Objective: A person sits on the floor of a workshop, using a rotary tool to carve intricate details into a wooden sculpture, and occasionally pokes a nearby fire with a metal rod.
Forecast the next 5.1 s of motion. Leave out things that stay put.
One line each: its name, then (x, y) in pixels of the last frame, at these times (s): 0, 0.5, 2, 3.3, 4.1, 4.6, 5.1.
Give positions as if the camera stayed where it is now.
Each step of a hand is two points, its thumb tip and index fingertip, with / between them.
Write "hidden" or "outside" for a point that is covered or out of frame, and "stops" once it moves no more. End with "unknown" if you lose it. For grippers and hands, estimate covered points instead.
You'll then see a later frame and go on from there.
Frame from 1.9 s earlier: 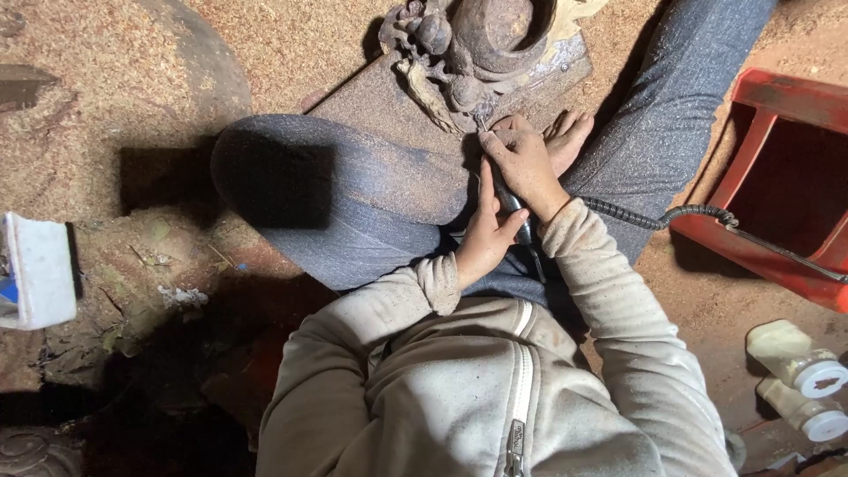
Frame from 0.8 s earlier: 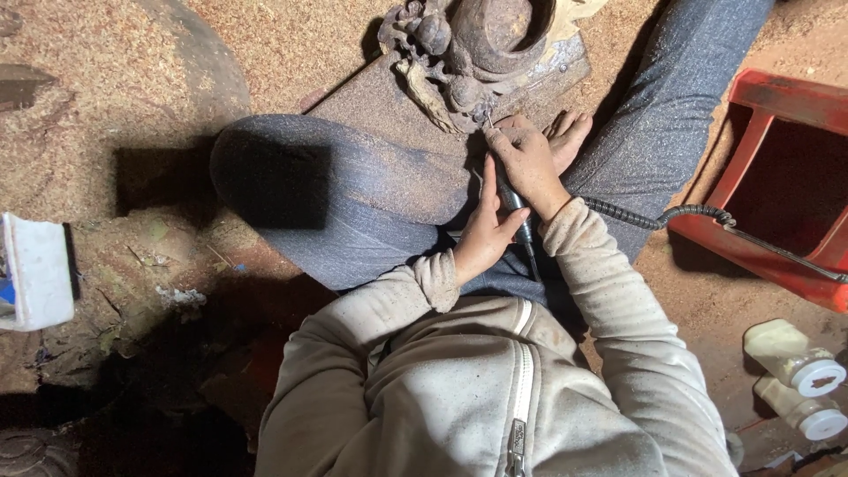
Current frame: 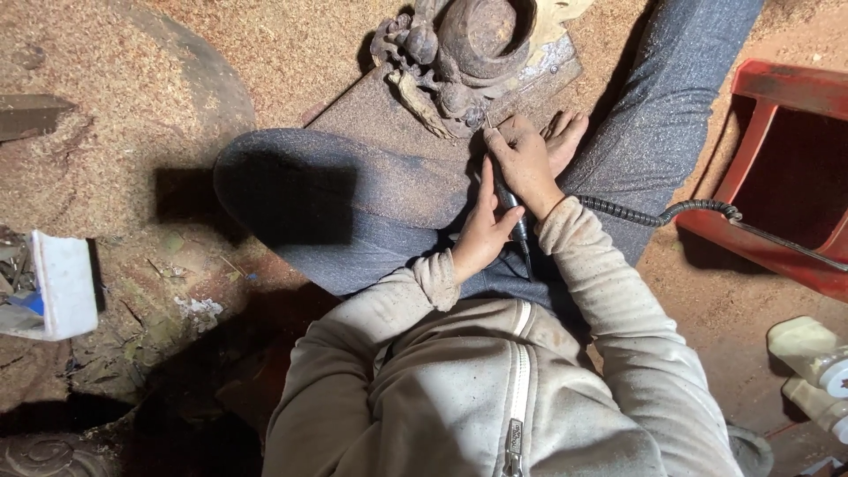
left hand: (516, 208)/(484, 161) (526, 207)/(497, 149) (528, 196)/(498, 139) (510, 198)/(480, 153) (513, 197)/(486, 147) (523, 197)/(495, 144) (512, 200)/(480, 152)
right hand: (487, 134)/(498, 143) (501, 129)/(502, 147) (498, 114)/(502, 137) (487, 118)/(495, 143) (493, 112)/(496, 134) (496, 110)/(496, 129) (482, 114)/(489, 137)

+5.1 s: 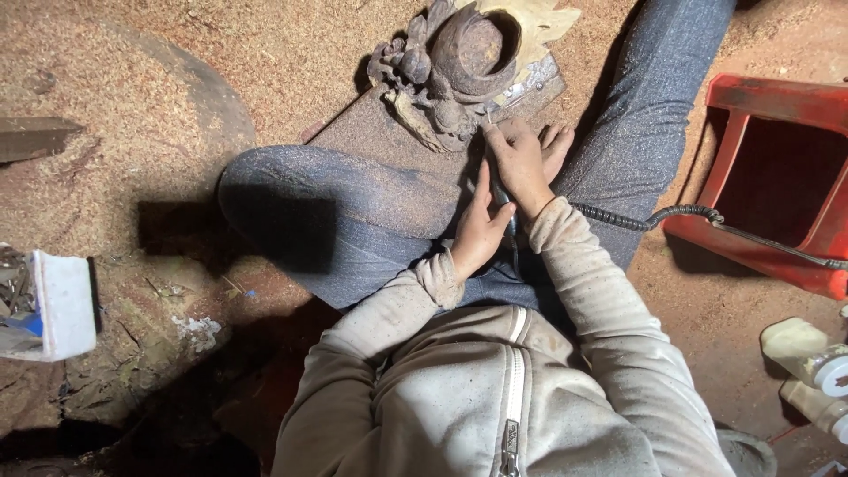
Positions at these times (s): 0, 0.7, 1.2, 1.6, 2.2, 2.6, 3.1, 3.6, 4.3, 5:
black corded rotary tool: (502, 196) (502, 194) (497, 189) (502, 189) (515, 187) (510, 185) stops
carved wooden sculpture: (465, 64) (465, 64) (465, 64) (465, 64) (473, 74) (486, 64) (457, 67) stops
left hand: (513, 208)/(484, 162) (508, 203)/(476, 157) (509, 203)/(474, 158) (511, 210)/(489, 165) (463, 115)/(464, 80) (485, 124)/(474, 92) (513, 191)/(505, 141) (520, 200)/(505, 142) (516, 200)/(497, 146) (517, 196)/(497, 142)
right hand: (486, 127)/(492, 149) (481, 128)/(489, 142) (479, 124)/(486, 141) (496, 127)/(490, 134) (522, 131)/(547, 124) (520, 130)/(517, 134) (510, 118)/(506, 127) (510, 115)/(510, 137) (510, 111)/(511, 132) (508, 110)/(511, 128)

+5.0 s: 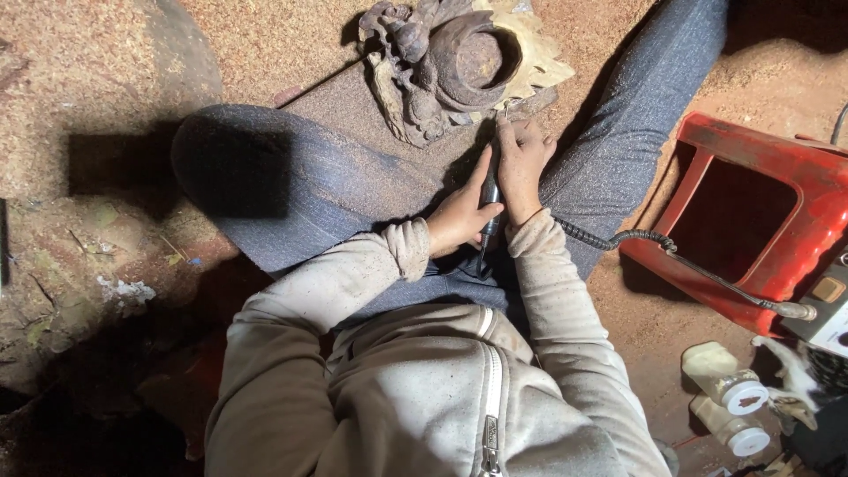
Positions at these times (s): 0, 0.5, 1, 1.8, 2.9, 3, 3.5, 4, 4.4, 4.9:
right hand: (499, 118)/(498, 138) (493, 114)/(502, 127) (502, 112)/(504, 126) (487, 112)/(505, 123) (508, 111)/(506, 124) (510, 111)/(505, 124) (493, 112)/(501, 129) (500, 108)/(502, 126) (492, 106)/(504, 118) (492, 109)/(502, 124)

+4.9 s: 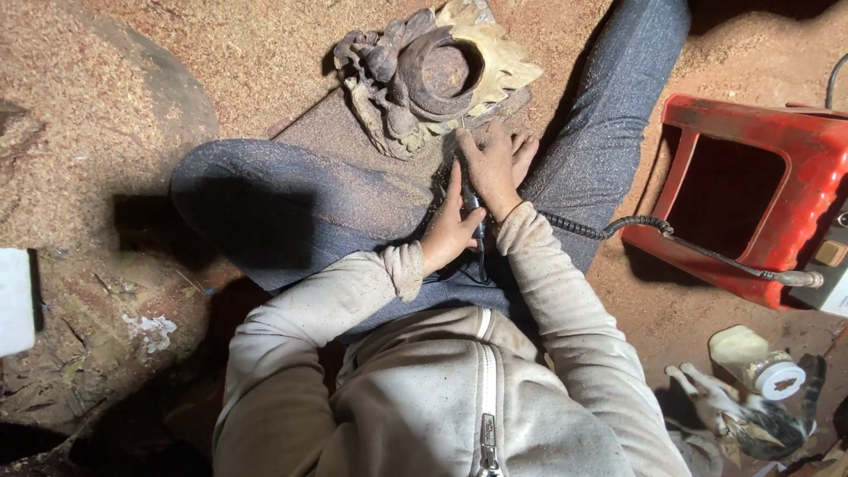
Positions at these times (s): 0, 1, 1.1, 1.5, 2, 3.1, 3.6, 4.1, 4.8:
left hand: (485, 212)/(455, 162) (482, 211)/(457, 162) (482, 211)/(455, 161) (482, 212)/(451, 161) (483, 203)/(466, 150) (482, 208)/(465, 154) (484, 205)/(471, 154) (480, 210)/(459, 158) (478, 210)/(453, 160)
right hand: (462, 133)/(475, 145) (466, 126)/(478, 131) (464, 125)/(478, 130) (455, 133)/(466, 145) (474, 121)/(474, 121) (473, 127)/(474, 128) (481, 133)/(525, 123) (469, 123)/(479, 123) (458, 127)/(460, 143)

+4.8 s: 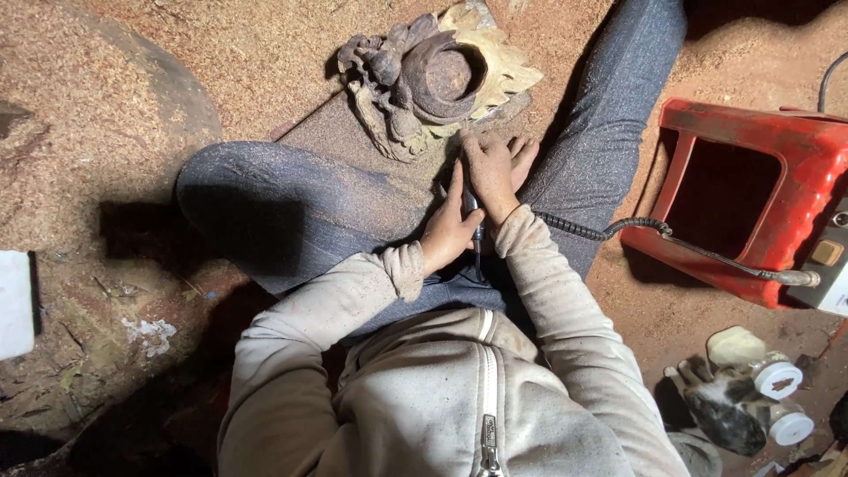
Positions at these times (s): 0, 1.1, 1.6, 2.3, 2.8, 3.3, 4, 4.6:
black corded rotary tool: (469, 197) (471, 193) (468, 192) (469, 188) (465, 188) (466, 186) stops
left hand: (481, 214)/(456, 164) (480, 203)/(466, 176) (475, 201)/(459, 176) (476, 194)/(462, 167) (472, 199)/(453, 174) (474, 193)/(455, 168) stops
right hand: (462, 132)/(464, 148) (476, 138)/(481, 149) (466, 129)/(480, 143) (473, 125)/(478, 141) (457, 134)/(474, 147) (466, 133)/(476, 144) (462, 134)/(469, 147) (470, 129)/(469, 134)

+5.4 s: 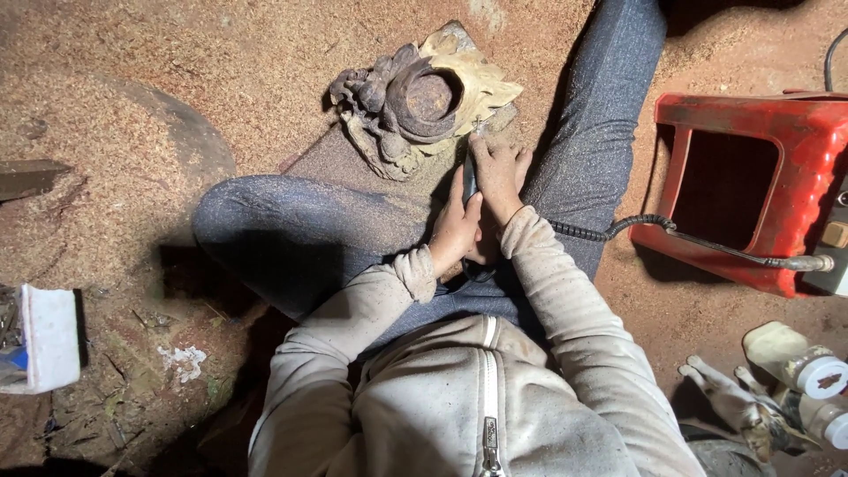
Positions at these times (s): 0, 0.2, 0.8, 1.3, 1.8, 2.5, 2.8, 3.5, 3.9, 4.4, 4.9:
right hand: (475, 139)/(472, 137) (469, 138)/(470, 143) (480, 135)/(476, 138) (461, 139)/(462, 152) (483, 132)/(480, 137) (483, 129)/(478, 132) (472, 131)/(475, 132) (467, 134)/(470, 135) (475, 132)/(476, 136) stops

